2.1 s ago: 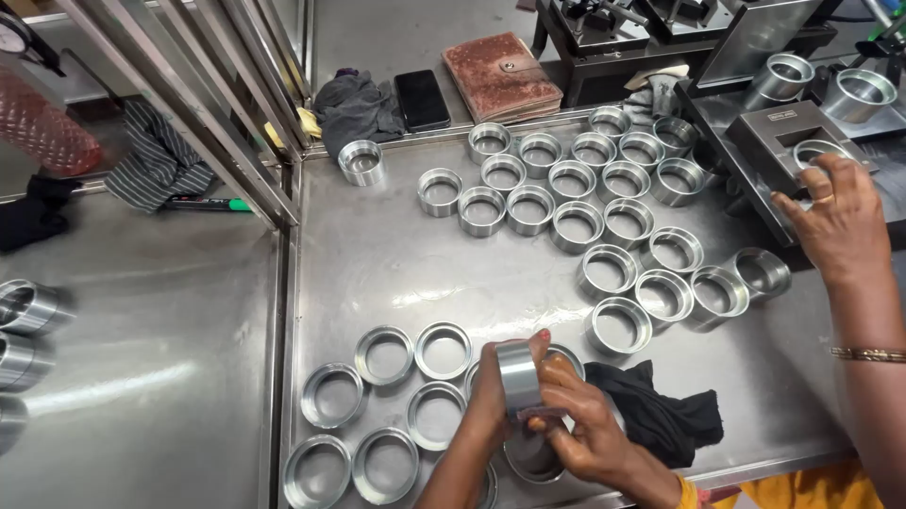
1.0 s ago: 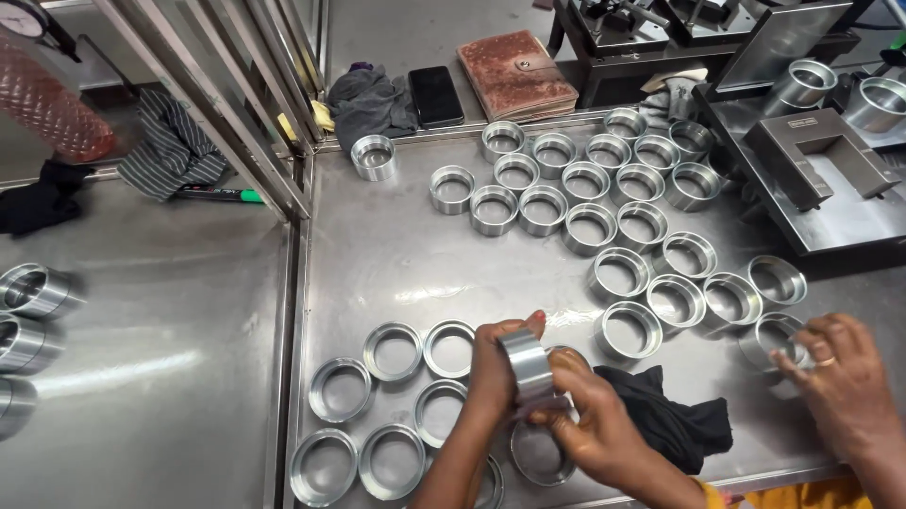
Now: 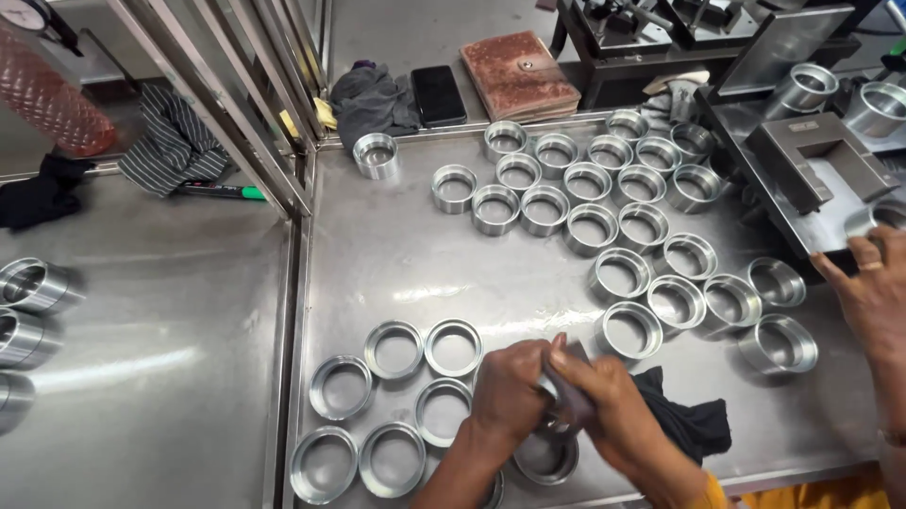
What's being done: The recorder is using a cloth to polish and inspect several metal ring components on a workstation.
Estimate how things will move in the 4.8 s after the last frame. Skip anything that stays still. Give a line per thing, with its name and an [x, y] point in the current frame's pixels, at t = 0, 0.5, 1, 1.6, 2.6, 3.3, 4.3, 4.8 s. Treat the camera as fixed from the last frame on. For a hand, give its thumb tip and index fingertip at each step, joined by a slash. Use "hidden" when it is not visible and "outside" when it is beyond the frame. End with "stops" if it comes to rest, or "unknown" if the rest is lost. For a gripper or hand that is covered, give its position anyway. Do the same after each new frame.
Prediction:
black polishing cloth: [682, 418] [682, 418] [667, 426] [628, 455] [605, 476] [605, 456] [629, 419] [639, 462]
brown abrasive pad: [569, 393] [478, 278] [448, 262] stops
shiny metal ring: [555, 379] [459, 349] [541, 368] [580, 419] [571, 410] [573, 405] [568, 377] [585, 406]
left hand: [562, 353]/[552, 362] [472, 359]/[462, 357] [550, 398]/[550, 372] [587, 459]/[584, 435] [587, 460]/[588, 438] [587, 453]/[585, 433] [543, 392]/[554, 346] [581, 415]/[590, 378]
right hand: [568, 363]/[565, 396] [538, 254]/[554, 215] [665, 391]/[649, 357] [574, 406]/[568, 362] [562, 416]/[545, 383] [567, 398]/[558, 356] [593, 424]/[595, 364] [612, 456]/[609, 425]

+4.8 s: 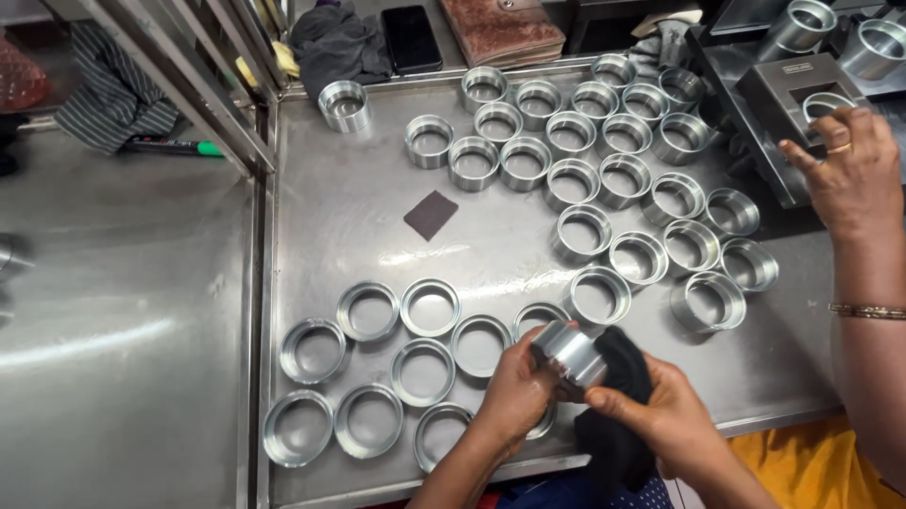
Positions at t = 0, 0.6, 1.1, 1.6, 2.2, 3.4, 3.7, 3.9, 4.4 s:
black polishing cloth: [620, 403] [605, 428] [616, 395] [557, 373] [591, 408] [580, 403] [559, 398] [536, 395] [509, 397]
shiny metal ring: [569, 355] [574, 384] [574, 384] [574, 384] [574, 384] [515, 348] [501, 340] [478, 340] [446, 342]
bunch of three metal rings: [327, 399] [327, 399] [316, 406] [158, 378] outside stops
bunch of three metal rings: [450, 385] [450, 385] [450, 385] [450, 385] [450, 385] [127, 351] [98, 353] stops
pair of metal rings: [399, 310] [399, 310] [399, 310] [399, 310] [399, 310] [399, 310] [376, 287] [348, 304] [314, 293]
pair of metal rings: [538, 368] [538, 368] [538, 368] [538, 368] [487, 355] [472, 352] [452, 345] [426, 347] [400, 340]
left hand: [565, 363]/[574, 327] [312, 420]/[285, 402] [345, 412]/[328, 384] [195, 370]/[169, 345] [321, 365]/[313, 330] [144, 363]/[137, 332] [413, 283]/[372, 299] [350, 301]/[341, 302] [336, 289]/[328, 278]
right hand: [594, 401]/[592, 372] [610, 431]/[590, 399] [610, 395]/[599, 367] [528, 386]/[547, 328] [491, 379]/[484, 325] [475, 377]/[470, 328] [453, 370]/[451, 318] [428, 366]/[429, 318] [396, 366]/[408, 318]

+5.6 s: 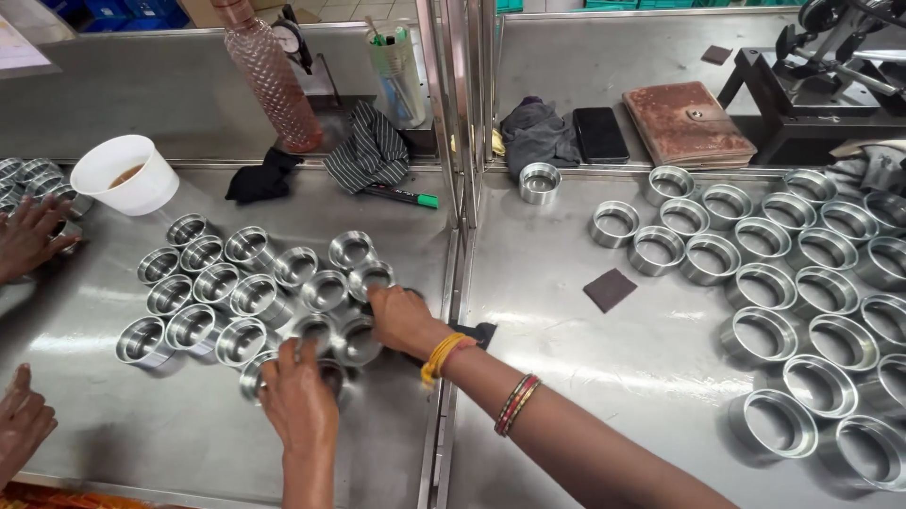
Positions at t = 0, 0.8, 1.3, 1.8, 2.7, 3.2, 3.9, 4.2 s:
black polishing cloth: [470, 336] [627, 423] outside outside [768, 500] [787, 494] [818, 484] [765, 464]
pair of metal rings: [294, 379] [263, 409] hidden hidden hidden hidden hidden hidden
shiny metal ring: hidden [870, 464] [870, 464] [786, 465] [783, 469] [760, 432] [689, 413] [689, 413]
shiny metal ring: [777, 424] [777, 424] [777, 424] [777, 424] [777, 424] [777, 424] [726, 416] [766, 469]
left hand: [329, 376]/[310, 335] [619, 427]/[599, 425] outside outside/[755, 501] outside [705, 458]/[720, 417] [704, 461]/[720, 453] outside/[751, 494]
right hand: [380, 322]/[378, 299] [650, 364]/[618, 370] outside outside [752, 496]/[735, 469] [743, 499]/[746, 445] [787, 497]/[790, 459] [735, 471]/[736, 422]

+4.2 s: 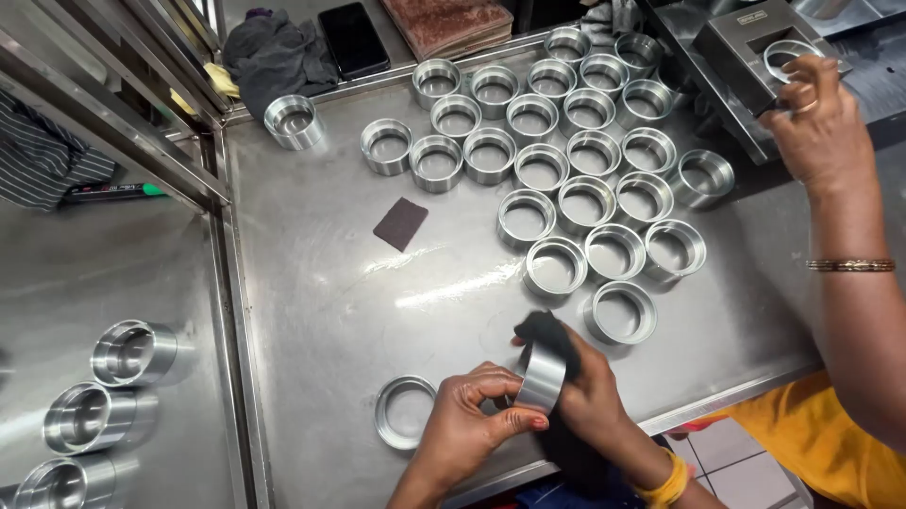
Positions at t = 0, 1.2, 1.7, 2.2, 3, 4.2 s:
black polishing cloth: [555, 361] [538, 412] [539, 350] [569, 346] [548, 371] [611, 363]
shiny metal ring: [542, 379] [519, 386] [454, 416] stops
shiny metal ring: [556, 267] [556, 267] [517, 355] [558, 362] [516, 342] [441, 307]
grey rag: [278, 59] [278, 59] [278, 59] [278, 59] [278, 59] [295, 51]
left hand: [543, 426]/[540, 401] [465, 348]/[499, 289] [532, 357]/[531, 343] [567, 406]/[542, 389] [436, 327]/[457, 275] [287, 94]/[262, 59]
right hand: [533, 377]/[527, 330] [560, 433]/[535, 407] [558, 360]/[545, 341] [556, 359]/[547, 316] [534, 383]/[539, 339] [802, 157]/[799, 152]

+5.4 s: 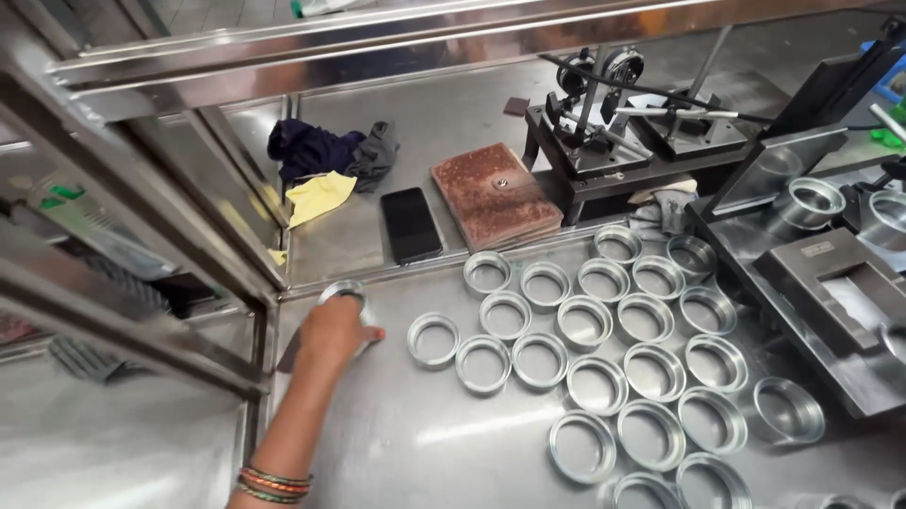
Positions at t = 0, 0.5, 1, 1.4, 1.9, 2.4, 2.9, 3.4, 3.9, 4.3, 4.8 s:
shiny metal ring: [433, 341] [433, 341] [412, 351] [492, 494] outside outside outside outside stops
tall metal ring: [344, 301] [327, 260] stops
left hand: [384, 333]/[348, 328] [335, 271]/[331, 264] [424, 394]/[416, 390] outside outside outside outside outside outside outside outside
right hand: [863, 360]/[858, 355] [864, 377]/[878, 366] [900, 488]/outside outside/[854, 508] outside outside outside outside outside outside outside

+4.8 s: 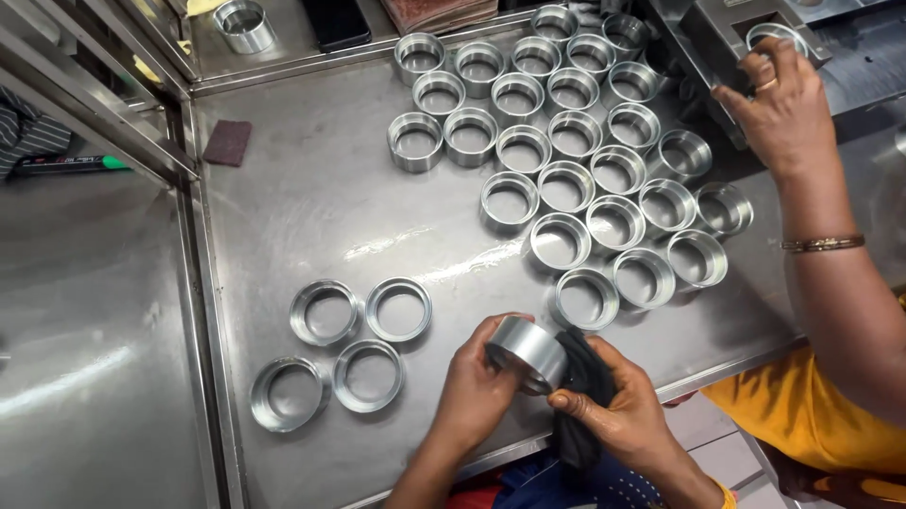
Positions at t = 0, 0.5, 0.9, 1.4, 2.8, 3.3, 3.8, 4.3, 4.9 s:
black polishing cloth: [583, 389] [522, 431] [585, 342] [578, 336] [564, 331] [573, 335] [606, 375] [574, 402] [562, 344]
shiny metal ring: [527, 353] [458, 373] [449, 334] stops
shiny metal ring: [586, 298] [597, 297] [569, 323] [573, 355] [426, 404] stops
shiny metal ring: [643, 279] [643, 279] [643, 279] [643, 279] [552, 330] [587, 343] [564, 337] [518, 371] [518, 371]
shiny metal ring: [559, 243] [559, 243] [559, 243] [559, 243] [559, 243] [559, 243] [559, 243] [562, 274] [546, 355]
left hand: [522, 365]/[530, 321] [556, 339]/[598, 314] [567, 361]/[566, 337] [580, 406]/[566, 393] [562, 356]/[559, 336] [582, 408]/[573, 382] [549, 344]/[561, 301] [540, 308]/[560, 299] [587, 379]/[578, 365]
right hand: [552, 397]/[557, 351] [534, 442]/[498, 420] [617, 367]/[600, 319] [546, 364]/[562, 330] [564, 344]/[565, 315] [564, 358]/[554, 321] [578, 387]/[585, 346] [570, 424]/[551, 399] [585, 367]/[563, 320]

